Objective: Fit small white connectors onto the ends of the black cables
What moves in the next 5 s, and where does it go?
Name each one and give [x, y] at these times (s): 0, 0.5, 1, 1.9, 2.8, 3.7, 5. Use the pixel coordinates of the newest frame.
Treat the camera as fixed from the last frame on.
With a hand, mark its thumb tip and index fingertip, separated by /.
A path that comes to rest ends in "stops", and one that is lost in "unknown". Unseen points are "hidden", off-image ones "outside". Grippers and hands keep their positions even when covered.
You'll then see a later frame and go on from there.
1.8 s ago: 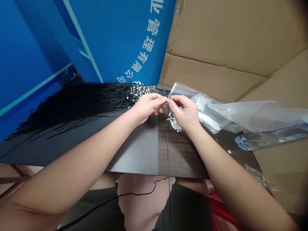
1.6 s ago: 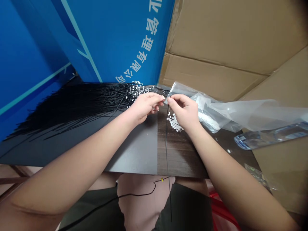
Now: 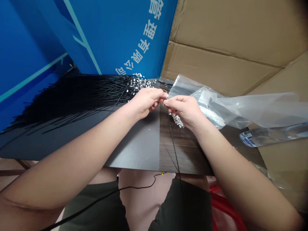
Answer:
thin black cable: [176, 154] [176, 154] [176, 154] [174, 154] [166, 154] [165, 153] [161, 155]
small white connector: [167, 98] [168, 98] hidden hidden [167, 93] [171, 92] [170, 95]
left hand: [167, 97]/[161, 99] [167, 97]/[161, 99] [167, 97]/[162, 99] [168, 97]/[161, 99] [167, 93]/[164, 96] [174, 95]/[168, 99] [169, 98]/[166, 101]
right hand: [163, 103]/[169, 109] [163, 103]/[169, 109] [164, 102]/[168, 107] [164, 102]/[171, 107] [165, 96]/[167, 101] [175, 93]/[171, 93] [173, 94]/[170, 96]

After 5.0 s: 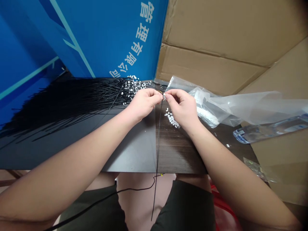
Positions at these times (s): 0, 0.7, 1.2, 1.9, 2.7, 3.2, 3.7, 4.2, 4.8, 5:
thin black cable: [157, 157] [149, 156] [144, 154] [139, 153] [139, 153] [143, 153] stops

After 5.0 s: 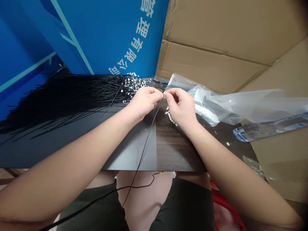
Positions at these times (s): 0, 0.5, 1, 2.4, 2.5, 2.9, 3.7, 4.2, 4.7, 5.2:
thin black cable: [143, 152] [143, 153] [135, 149] [127, 149] [127, 149] [128, 150] [128, 149] [126, 151] stops
left hand: [161, 99]/[159, 102] [161, 99]/[158, 102] [161, 98]/[158, 101] [168, 97]/[165, 97] [168, 97]/[164, 99] [167, 97]/[161, 101] [166, 96]/[161, 101] [163, 97]/[159, 101] stops

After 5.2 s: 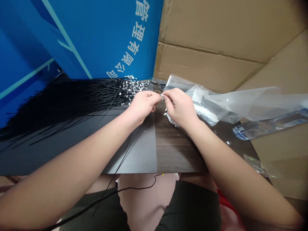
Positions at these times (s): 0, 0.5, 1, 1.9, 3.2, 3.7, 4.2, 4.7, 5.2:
thin black cable: [125, 155] [126, 154] [71, 110] hidden hidden hidden hidden hidden hidden
small white connector: [162, 97] [162, 96] [133, 77] hidden hidden hidden hidden hidden hidden
thin black cable: hidden hidden hidden hidden [254, 114] [188, 147] [185, 149] [179, 136] [180, 139]
small white connector: hidden hidden hidden hidden hidden [163, 104] [162, 96] [159, 96] [163, 97]
left hand: [161, 100]/[157, 104] [162, 99]/[157, 104] [137, 76]/[132, 83] [162, 108]/[160, 113] [166, 116]/[163, 115] [163, 105]/[160, 104] [165, 98]/[158, 95] [164, 98]/[156, 94] [166, 100]/[159, 96]
right hand: [165, 97]/[160, 99] [165, 97]/[161, 99] [179, 89]/[176, 85] [167, 95]/[165, 96] outside [174, 88]/[177, 89] [165, 94]/[169, 95] [161, 97]/[163, 96] [163, 97]/[167, 98]

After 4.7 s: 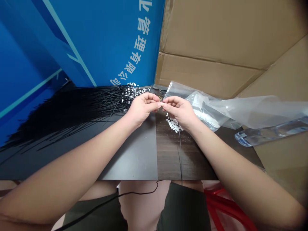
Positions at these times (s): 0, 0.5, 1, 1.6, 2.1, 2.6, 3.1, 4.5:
left hand: [165, 106]/[157, 102] [166, 107]/[160, 103] [167, 109]/[160, 105] [168, 106]/[162, 107] [164, 103]/[159, 106] [161, 100]/[158, 104] [164, 103]/[160, 106] [165, 102]/[160, 105]
right hand: [161, 104]/[164, 103] [164, 105]/[168, 105] [162, 107]/[167, 106] [163, 105]/[168, 106] [162, 104]/[163, 107] [160, 104]/[162, 109] [160, 105]/[162, 111] [161, 104]/[164, 109]

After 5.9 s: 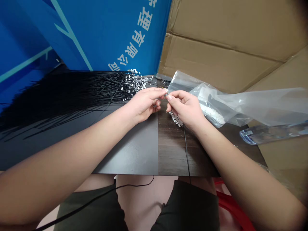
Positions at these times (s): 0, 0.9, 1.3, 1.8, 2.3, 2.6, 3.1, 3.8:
thin black cable: [186, 141] [186, 144] [200, 152] [191, 150] stops
right hand: [165, 95]/[168, 101] [166, 95]/[169, 101] [168, 96]/[169, 100] [166, 93]/[169, 98] [168, 96]/[170, 98] [168, 96]/[170, 99] [169, 97]/[173, 101] [171, 99]/[173, 103]

